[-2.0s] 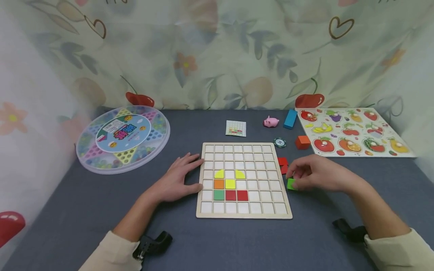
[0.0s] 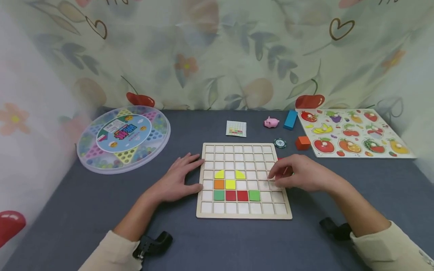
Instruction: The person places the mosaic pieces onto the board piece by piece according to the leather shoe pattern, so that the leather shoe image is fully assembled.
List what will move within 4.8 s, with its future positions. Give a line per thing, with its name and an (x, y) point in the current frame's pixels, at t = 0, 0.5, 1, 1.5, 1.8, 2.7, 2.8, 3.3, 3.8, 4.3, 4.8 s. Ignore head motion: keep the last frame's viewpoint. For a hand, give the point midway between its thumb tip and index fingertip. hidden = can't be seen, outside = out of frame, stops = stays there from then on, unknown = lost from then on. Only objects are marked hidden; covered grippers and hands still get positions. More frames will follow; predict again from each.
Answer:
green square tile: hidden hidden hidden (293, 171) (294, 171) (282, 182) (276, 185) (266, 196) stops
right hand: (268, 181) (256, 190) (269, 183) (286, 172) (288, 172) (277, 178) (272, 181) (263, 192) (270, 184) (291, 170) (295, 165)

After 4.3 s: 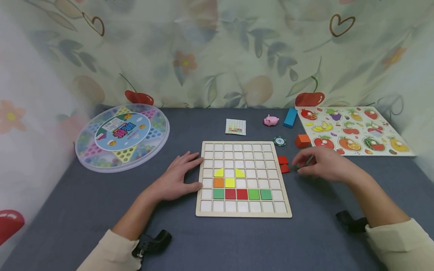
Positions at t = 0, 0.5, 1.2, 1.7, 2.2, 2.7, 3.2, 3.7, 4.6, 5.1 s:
green square tile: (299, 163) (299, 164) (283, 166) (260, 171) (245, 178) (242, 183) stops
red square tile: (283, 160) (283, 160) (283, 160) (283, 160) (283, 160) (283, 160) (283, 160) (283, 160) (283, 159) (271, 162)
right hand: (291, 169) (294, 163) (276, 162) (255, 167) (242, 173) (239, 178) (240, 177) (258, 164) (279, 159) (266, 159)

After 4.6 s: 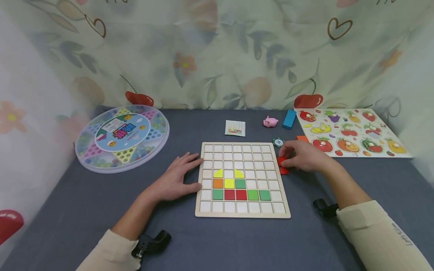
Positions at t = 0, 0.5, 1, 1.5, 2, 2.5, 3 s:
red square tile: (281, 160) (270, 163) (254, 182) stops
small red mosaic piece: (283, 171) (283, 171) hidden hidden hidden (283, 170) (285, 159)
right hand: (278, 160) (265, 159) (249, 175) (250, 180) (261, 168) (279, 168) (279, 161)

